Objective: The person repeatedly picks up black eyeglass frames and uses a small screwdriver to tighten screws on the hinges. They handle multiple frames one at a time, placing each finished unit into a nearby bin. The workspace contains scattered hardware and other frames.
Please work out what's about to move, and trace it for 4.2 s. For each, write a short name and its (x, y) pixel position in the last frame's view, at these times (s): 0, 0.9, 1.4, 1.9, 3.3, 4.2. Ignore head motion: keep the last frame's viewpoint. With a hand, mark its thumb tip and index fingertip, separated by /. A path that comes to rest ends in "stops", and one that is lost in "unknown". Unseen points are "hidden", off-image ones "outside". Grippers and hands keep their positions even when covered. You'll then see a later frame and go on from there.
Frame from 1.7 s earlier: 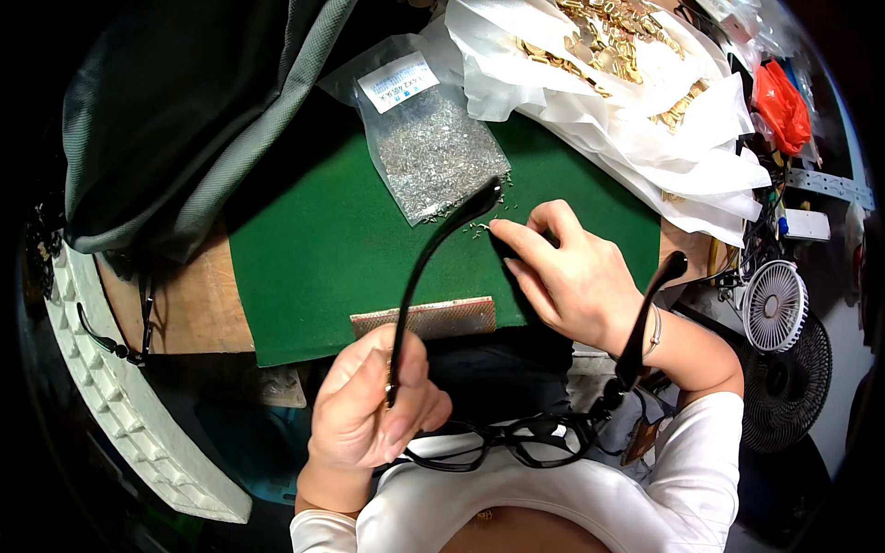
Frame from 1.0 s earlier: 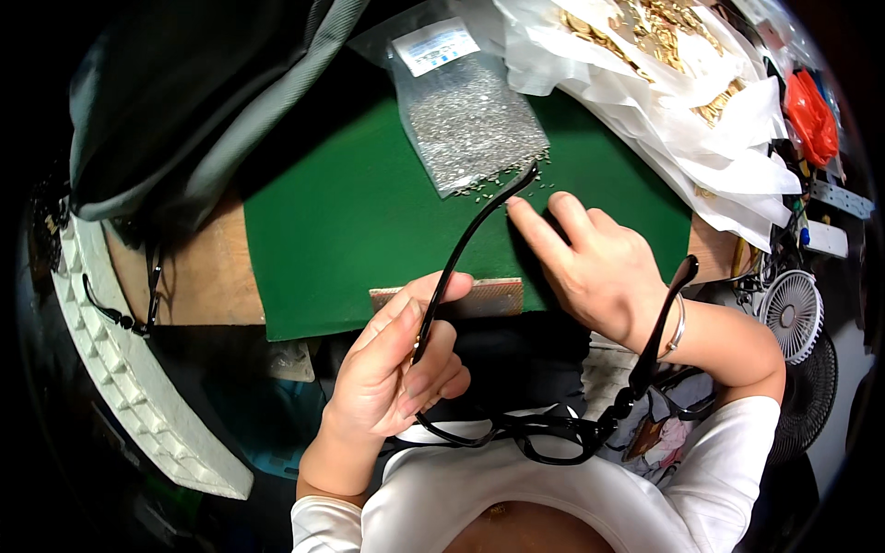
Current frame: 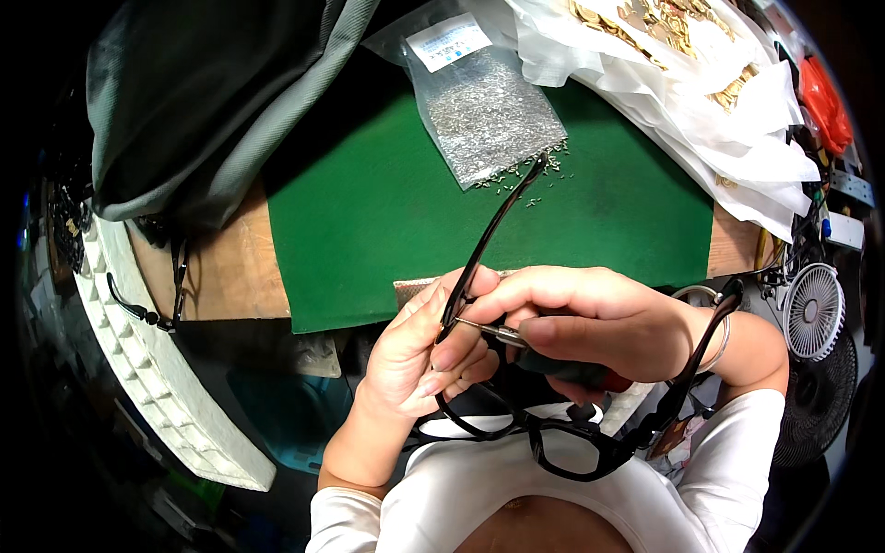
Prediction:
black eyeglass frame: (526, 422) (531, 431) (523, 397) (516, 413) (454, 387) (382, 340)
small electric screwdriver: (546, 357) (563, 349) (573, 217) (563, 248) (560, 280) outside
gold temple ornament: (434, 328) (441, 346) (432, 335) (422, 308) (333, 316) hidden
left hand: (429, 287)/(487, 269) (416, 295)/(480, 298) (399, 347)/(468, 283) (409, 289)/(466, 256) (325, 283)/(364, 245) (422, 383)/(359, 289)
right hand: (525, 327)/(482, 329) (550, 326)/(520, 309) (566, 237)/(547, 193) (554, 260)/(534, 239) (549, 281)/(528, 274) outside

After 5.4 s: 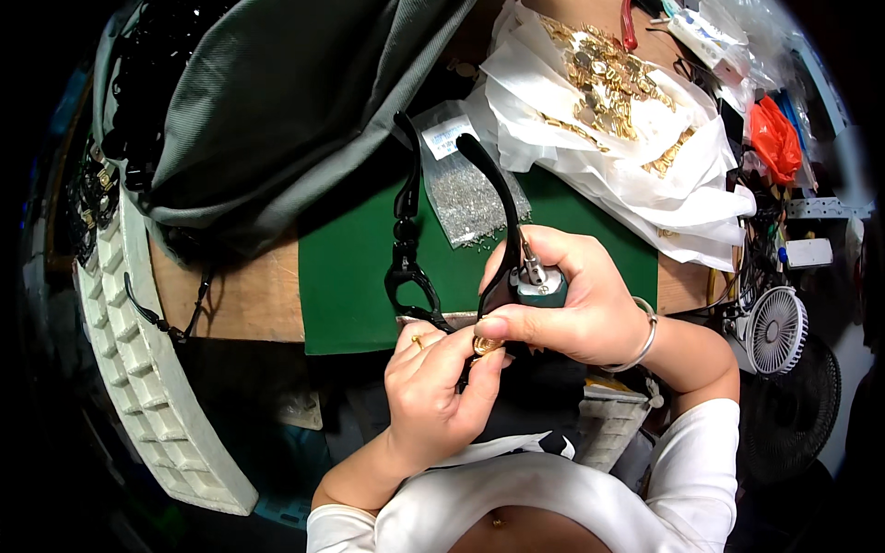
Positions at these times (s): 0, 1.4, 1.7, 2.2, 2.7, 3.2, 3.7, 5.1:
black eyeglass frame: (445, 321) (508, 407) (495, 403) (494, 425) (500, 426) (496, 419) (478, 400) (490, 417)
small electric screwdriver: (539, 283) (536, 266) (524, 271) (500, 363) (508, 373) (537, 291) (532, 265) (488, 362)
gold temple ornament: (487, 341) (423, 374) (414, 366) (427, 352) (418, 360) (408, 369) (384, 361) (424, 344)
left hand: (490, 353)/(491, 332) (395, 337)/(441, 353) (398, 322)/(448, 309) (415, 317)/(458, 310) (423, 320)/(466, 311) (386, 314)/(438, 320) (367, 347)/(420, 308) (412, 322)/(458, 302)
right hand: (487, 334)/(495, 296) (527, 285)/(508, 253) (525, 288)/(505, 258) (490, 352)/(459, 352) (491, 345)/(473, 348) (521, 303)/(507, 281) (517, 279)/(505, 250) (476, 350)/(453, 354)

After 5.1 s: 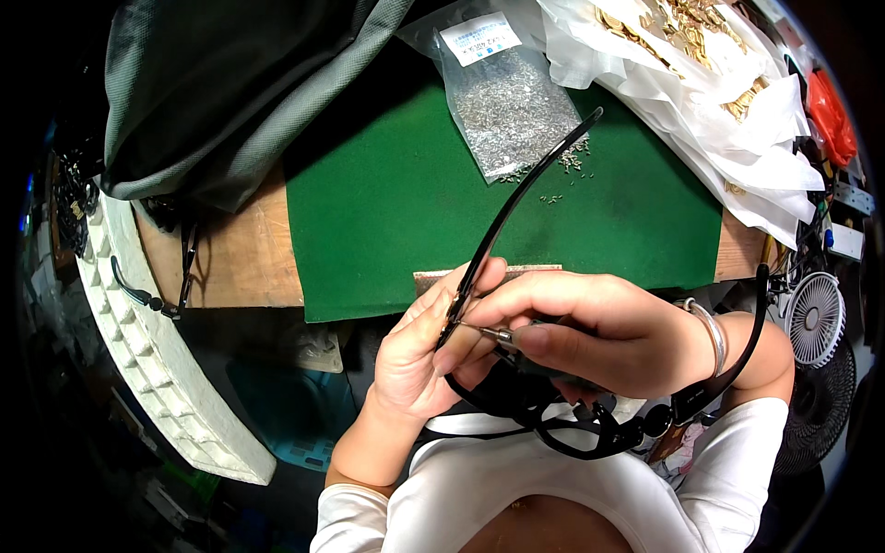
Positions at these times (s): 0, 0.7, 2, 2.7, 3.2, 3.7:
black eyeglass frame: (532, 416) (541, 406) (142, 350) (94, 255) hidden hidden
black eyeglass frame: (184, 286) (184, 286) (129, 361) (87, 252) hidden hidden
small electric screwdriver: (539, 354) (551, 349) (585, 221) (595, 231) (576, 224) (577, 239)
gold temple ornament: (451, 315) (462, 303) (130, 279) (98, 231) hidden hidden
left hand: (434, 288)/(497, 256) (452, 280)/(491, 246) (150, 363)/(137, 340) (100, 273)/(95, 250) unknown
right hand: (525, 338)/(492, 337) (533, 310)/(509, 302) (566, 226)/(564, 215) (582, 219)/(587, 212) (556, 219)/(556, 213) (561, 248)/(559, 233)

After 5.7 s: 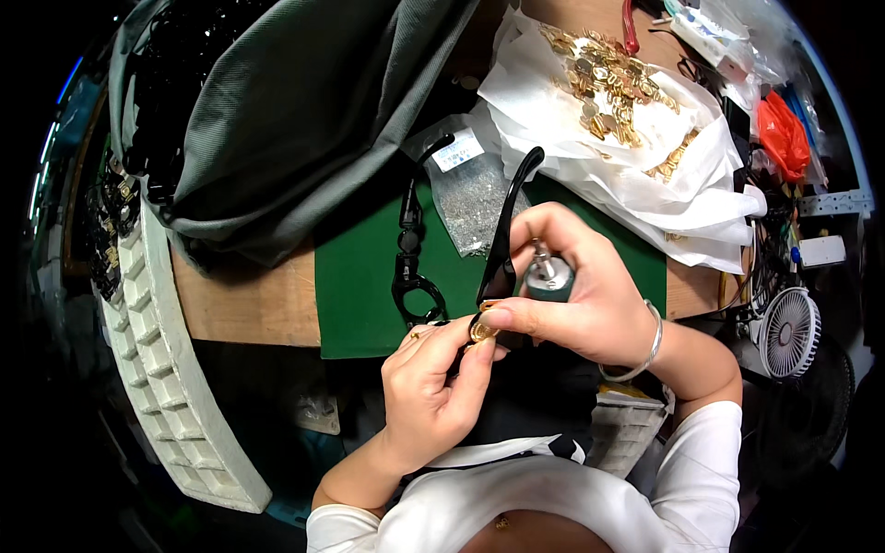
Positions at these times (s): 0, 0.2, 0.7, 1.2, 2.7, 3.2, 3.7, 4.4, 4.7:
black eyeglass frame: (445, 329) (451, 324) (424, 342) (416, 349) (504, 420) (508, 422) (510, 419) (505, 403) (513, 408)
small electric screwdriver: (548, 276) (540, 273) (542, 295) (567, 290) (520, 372) (524, 370) (563, 297) (549, 285) (516, 363)
gold temple ornament: (484, 326) (483, 330) (349, 348) (325, 369) (446, 356) (456, 353) (435, 367) (437, 339) (452, 342)
left hand: (482, 341)/(488, 315) (489, 341)/(492, 321) (353, 369)/(381, 351) (295, 339)/(324, 349) (433, 329)/(480, 316) (446, 321)/(490, 314) (423, 317)/(459, 346) (424, 324)/(469, 298) (436, 330)/(480, 308)
right hand: (489, 312)/(513, 270) (488, 315)/(509, 282) (527, 321)/(521, 264) (563, 307)/(554, 274) (510, 353)/(472, 359) (504, 343)/(486, 352) (554, 310)/(542, 286) (553, 304)/(534, 274) (504, 352)/(477, 357)

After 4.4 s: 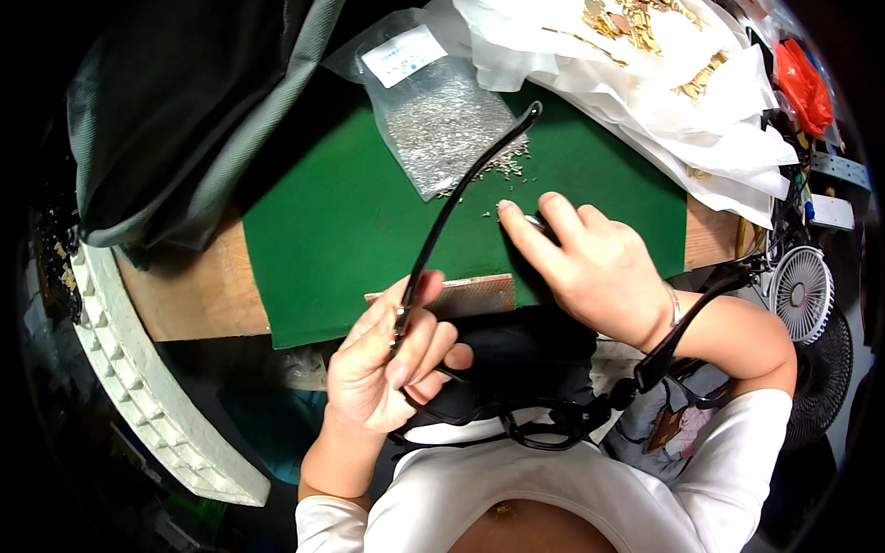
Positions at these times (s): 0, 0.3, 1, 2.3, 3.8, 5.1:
black eyeglass frame: (495, 411) (506, 414) (508, 410) (351, 340) (406, 331) (385, 361)
small electric screwdriver: (545, 231) (507, 363) (515, 363) (597, 234) (581, 293) (568, 232)
gold temple ornament: (397, 329) (419, 328) (428, 319) hidden hidden hidden
gold temple ornament: hidden hidden hidden hidden (486, 331) (295, 420)
left hand: (375, 310)/(437, 264) (395, 313)/(453, 275) (406, 310)/(461, 267) (423, 336)/(381, 323) (485, 354)/(473, 308) (285, 432)/(284, 354)
right hand: (552, 254)/(525, 218) (491, 350)/(453, 352) (489, 338)/(465, 340) (580, 255)/(571, 225) (494, 346)/(513, 298) (550, 255)/(536, 215)

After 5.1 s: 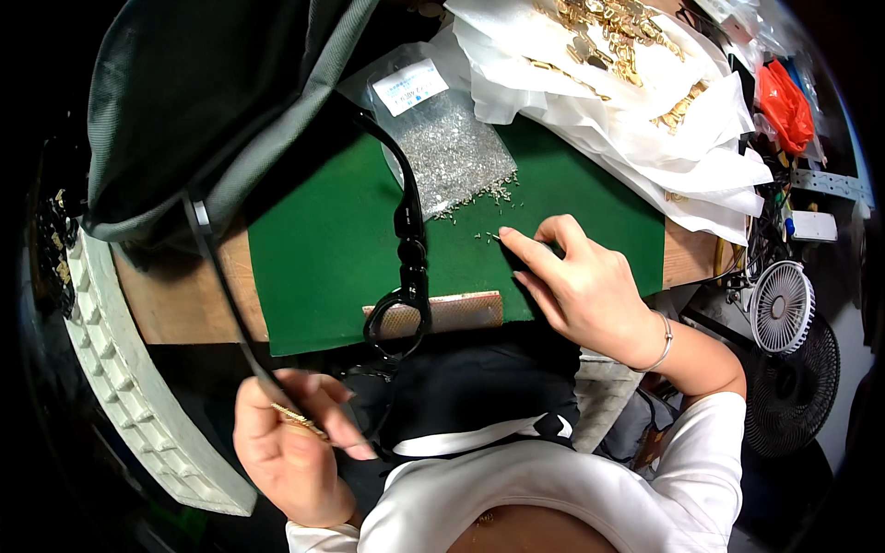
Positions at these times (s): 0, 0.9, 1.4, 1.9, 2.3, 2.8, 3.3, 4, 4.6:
black eyeglass frame: (383, 366) (489, 435) (486, 425) (479, 450) (485, 457) (487, 443) (478, 445) (489, 425) (488, 426)
small electric screwdriver: (549, 252) (535, 254) (537, 250) (487, 368) (489, 369) (499, 371) (547, 280) (533, 250) (487, 364)
gold temple ornament: (299, 420) (394, 387) (394, 375) (400, 363) (401, 364) (409, 367) (391, 386) (398, 343) (404, 341)
left hand: (291, 428)/(287, 359) (374, 337)/(427, 300) (375, 322)/(431, 297) (385, 321)/(436, 298) (389, 317)/(434, 295) (396, 312)/(448, 294) (377, 321)/(421, 335) (376, 326)/(443, 288) (386, 321)/(440, 289)
right hand: (532, 274)/(519, 237) (533, 275)/(510, 240) (529, 269)/(506, 235) (482, 360)/(443, 364) (473, 356)/(443, 355) (475, 350)/(459, 348) (538, 294)/(520, 257) (521, 272)/(502, 236) (470, 351)/(440, 361)

